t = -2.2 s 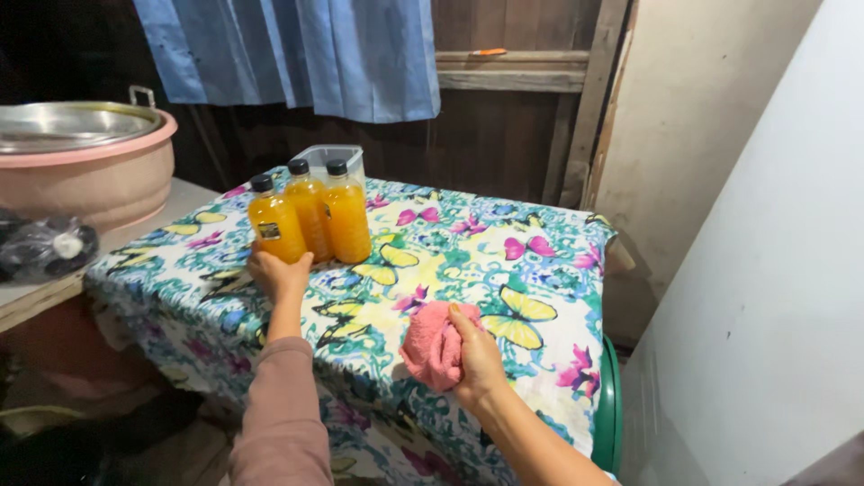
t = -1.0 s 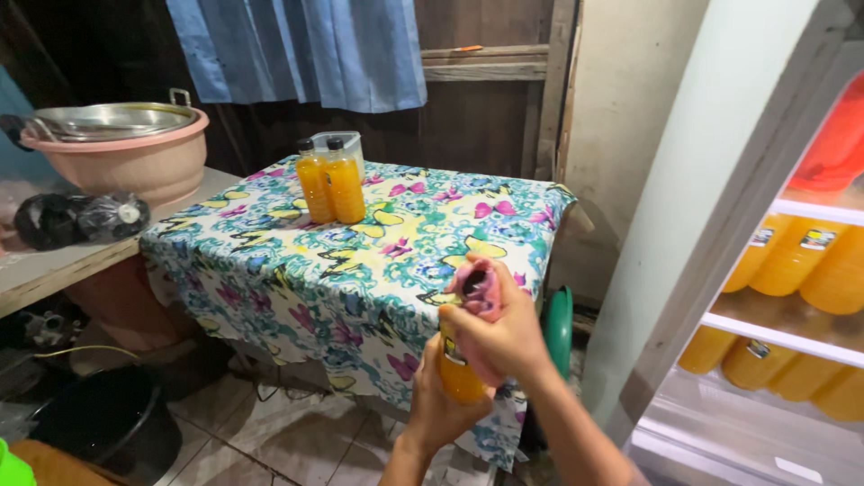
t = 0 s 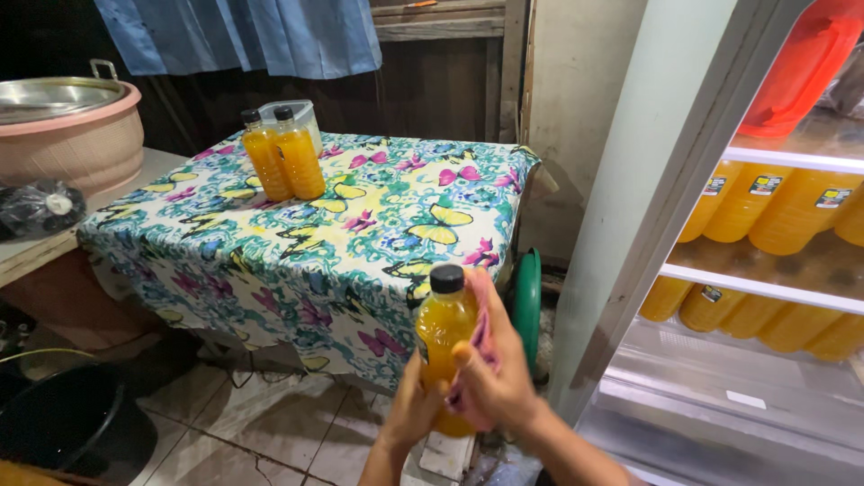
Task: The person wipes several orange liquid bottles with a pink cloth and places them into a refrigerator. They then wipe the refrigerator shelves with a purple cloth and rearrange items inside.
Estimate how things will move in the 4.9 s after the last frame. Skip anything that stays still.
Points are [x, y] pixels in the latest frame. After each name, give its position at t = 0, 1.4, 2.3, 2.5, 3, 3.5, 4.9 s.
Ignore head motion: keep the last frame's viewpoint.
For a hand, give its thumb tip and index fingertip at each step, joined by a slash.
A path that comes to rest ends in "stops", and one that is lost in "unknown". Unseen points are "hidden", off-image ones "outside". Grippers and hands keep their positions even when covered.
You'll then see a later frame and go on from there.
orange juice bottle with black cap: [450, 344] [475, 347] [595, 367] [649, 376] [691, 336] [650, 305] hidden
pink cloth: [477, 344] [497, 394] [610, 385] [661, 399] [703, 352] [651, 322] [589, 332]
left hand: [450, 379]/[449, 340] [488, 366]/[469, 338] [541, 390]/[551, 343] [594, 364]/[594, 331] [643, 318]/[616, 279] [642, 317]/[613, 276] [510, 320]/[507, 311]
right hand: [458, 354]/[467, 278] [516, 358]/[496, 332] [559, 402]/[591, 346] [610, 391]/[648, 351] [656, 338]/[706, 327] [623, 312]/[672, 300] [606, 311]/[600, 297]

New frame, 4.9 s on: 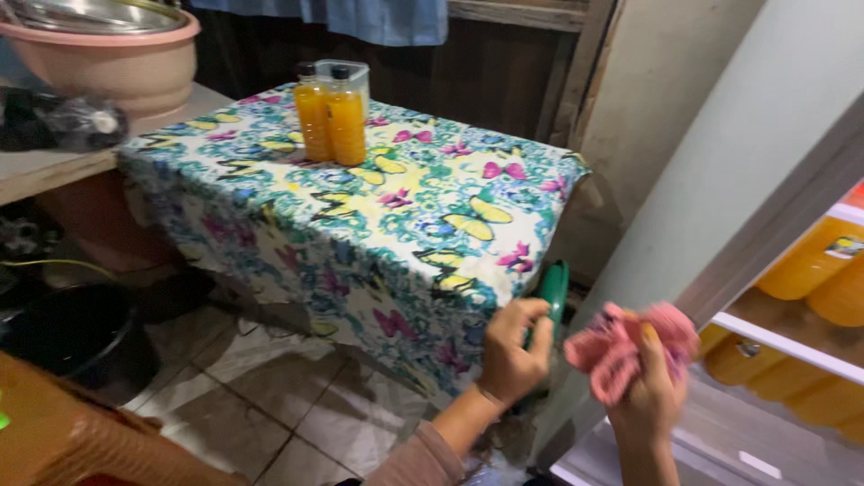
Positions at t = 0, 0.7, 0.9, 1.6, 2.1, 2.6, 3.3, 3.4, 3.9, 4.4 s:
orange juice bottle with black cap: [346, 120] [346, 120] [346, 120] [352, 108] [386, 152] [406, 262] [482, 357] [471, 336] [500, 402] [527, 397]
pink cloth: [626, 348] [474, 248] [480, 248] [488, 246] [477, 247] [480, 236] [516, 352] [505, 355] [533, 356] [560, 361]
left hand: [545, 319]/[544, 310] [363, 206]/[345, 195] [369, 169]/[336, 154] [373, 142]/[337, 136] [406, 189]/[379, 173] [437, 305]/[410, 267] [496, 403]/[493, 353] [487, 384]/[470, 332] [472, 409]/[499, 380] [484, 385]/[504, 374]
right hand: [651, 330]/[647, 314] [489, 210]/[471, 216] [496, 208]/[478, 217] [499, 210]/[484, 216] [493, 213]/[485, 215] [522, 211]/[483, 212] [496, 326]/[483, 285] [491, 353]/[494, 305] [531, 385]/[484, 312] [534, 373]/[536, 333]

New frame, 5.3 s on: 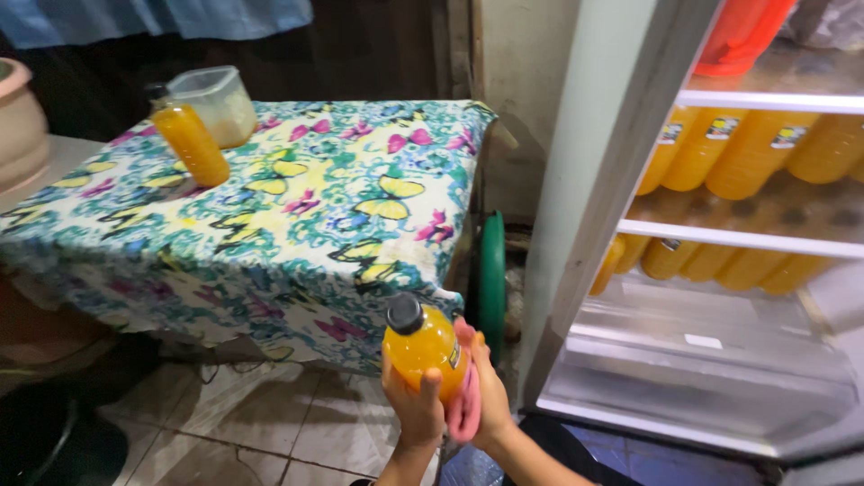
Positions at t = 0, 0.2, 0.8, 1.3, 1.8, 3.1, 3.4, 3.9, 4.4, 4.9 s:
orange juice bottle with black cap: [423, 350] [444, 369] [513, 365] [642, 360] [659, 285] [627, 277] [627, 273] stops
pink cloth: [466, 389] [470, 412] [547, 376] [652, 393] [666, 309] [640, 313] [642, 299] [582, 297] [587, 289] [633, 297]
left hand: [433, 374]/[411, 330] [474, 383]/[433, 344] [510, 401]/[495, 347] [610, 327]/[555, 272] [589, 280]/[555, 253] stops
right hand: [473, 348]/[445, 339] [474, 353]/[449, 351] [513, 418]/[534, 328] [606, 380]/[645, 337] [625, 299]/[663, 293] [628, 301]/[654, 275] [625, 301]/[645, 289] [571, 296]/[597, 277] [583, 287]/[602, 276] [620, 290]/[633, 288]

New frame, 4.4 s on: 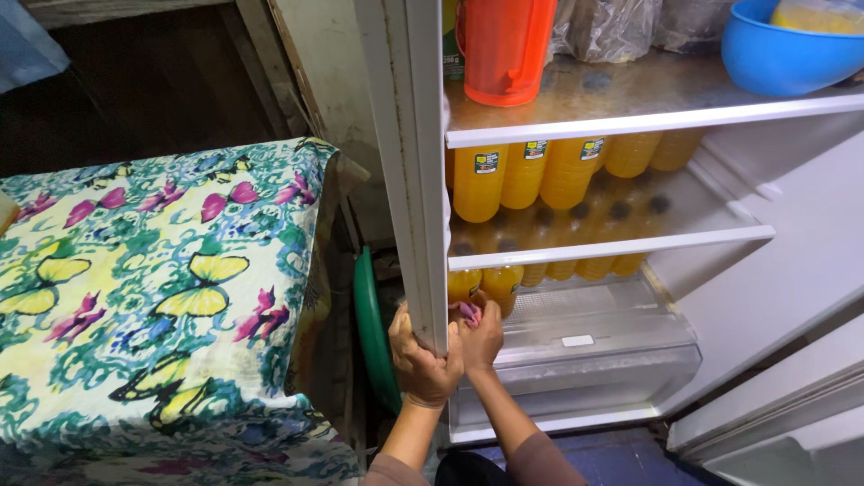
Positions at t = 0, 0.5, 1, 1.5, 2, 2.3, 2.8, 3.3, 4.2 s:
pink cloth: [470, 313] [512, 312] [505, 354] [278, 394] [149, 329] [122, 343] [116, 354] [131, 345] outside
left hand: [453, 325]/[408, 311] [455, 327]/[412, 312] [463, 325]/[421, 313] [187, 429]/[183, 423] outside outside outside [0, 335]/outside outside/[189, 483]
right hand: [466, 312]/[480, 297] [498, 308]/[510, 302] [508, 335]/[516, 328] [277, 363]/[274, 342] [157, 287]/[142, 292] [125, 303]/[122, 298] [122, 316]/[121, 314] [136, 304]/[138, 294] outside/[77, 478]

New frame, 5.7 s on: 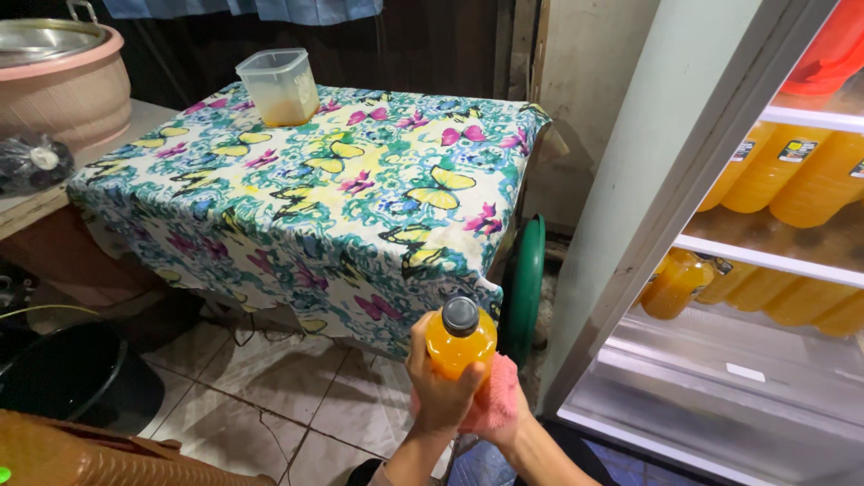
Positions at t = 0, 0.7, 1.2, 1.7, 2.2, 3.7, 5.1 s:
orange juice bottle with black cap: [460, 344] [506, 412] [539, 373] [676, 392] [736, 337] [720, 314] [720, 314]
pink cloth: [493, 397] [514, 367] [569, 377] [671, 451] [717, 377] [682, 387] [534, 438]
left hand: [478, 364]/[439, 315] [517, 424]/[506, 392] [524, 397]/[521, 352] [695, 414]/[671, 340] [659, 310]/[661, 296] [664, 314]/[662, 301] [522, 438]/[526, 410]
right hand: [467, 360]/[446, 353] [491, 361]/[497, 370] [549, 416]/[559, 350] [634, 415]/[676, 372] [698, 342]/[759, 333] [705, 367]/[723, 354] [529, 442]/[537, 385]

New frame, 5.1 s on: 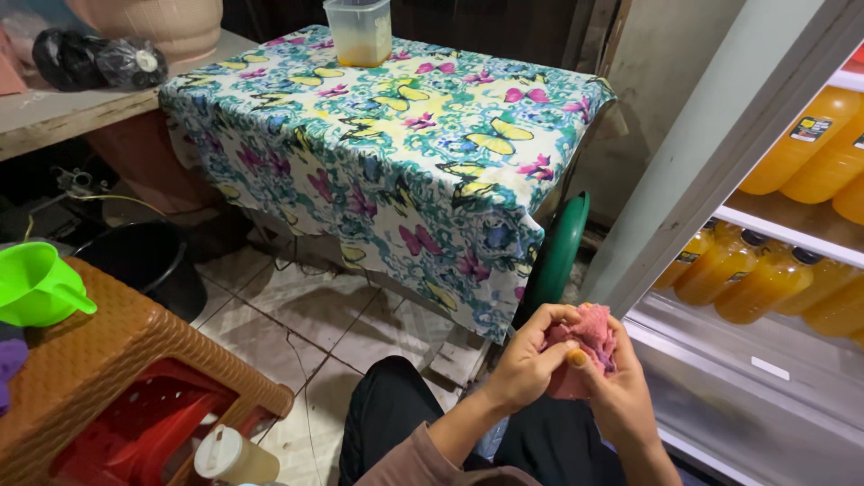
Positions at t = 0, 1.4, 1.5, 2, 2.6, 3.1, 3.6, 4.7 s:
pink cloth: [579, 348] [674, 336] [690, 350] [740, 340] outside hidden hidden outside
left hand: [569, 345]/[576, 322] [655, 346]/[671, 328] [682, 356]/[690, 338] [741, 371]/[743, 372] outside unknown
right hand: [574, 351]/[587, 307] [672, 343]/[687, 320] [708, 358]/[708, 333] [816, 394]/[807, 350] outside unknown

